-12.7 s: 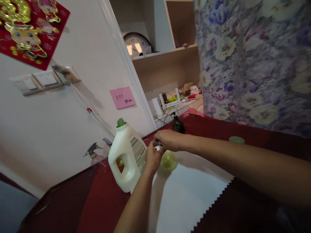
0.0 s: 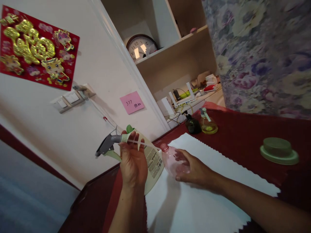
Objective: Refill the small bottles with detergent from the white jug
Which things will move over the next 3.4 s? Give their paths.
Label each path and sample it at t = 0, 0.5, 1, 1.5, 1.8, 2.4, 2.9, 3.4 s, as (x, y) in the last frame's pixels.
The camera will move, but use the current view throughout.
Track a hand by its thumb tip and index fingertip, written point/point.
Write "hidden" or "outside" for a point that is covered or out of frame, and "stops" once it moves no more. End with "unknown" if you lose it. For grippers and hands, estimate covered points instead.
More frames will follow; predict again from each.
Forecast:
pink translucent bottle: (174, 161) (179, 160) (180, 157) (182, 155) (183, 153) (184, 157) (184, 160) hidden
grey spray head with pale green trigger and tube: (111, 143) (59, 175) (99, 204) (114, 209) (120, 210) (110, 207) stops
left hand: (119, 139)/(124, 133) (79, 166)/(88, 161) (107, 203)/(106, 196) (115, 211)/(117, 204) (115, 214)/(119, 202) (113, 204)/(117, 190) (132, 169)/(133, 165) (135, 164)/(133, 168)
right hand: (175, 179)/(174, 152) (176, 171)/(178, 149) (177, 169)/(181, 148) (179, 163)/(183, 147) (179, 160)/(184, 146) unknown

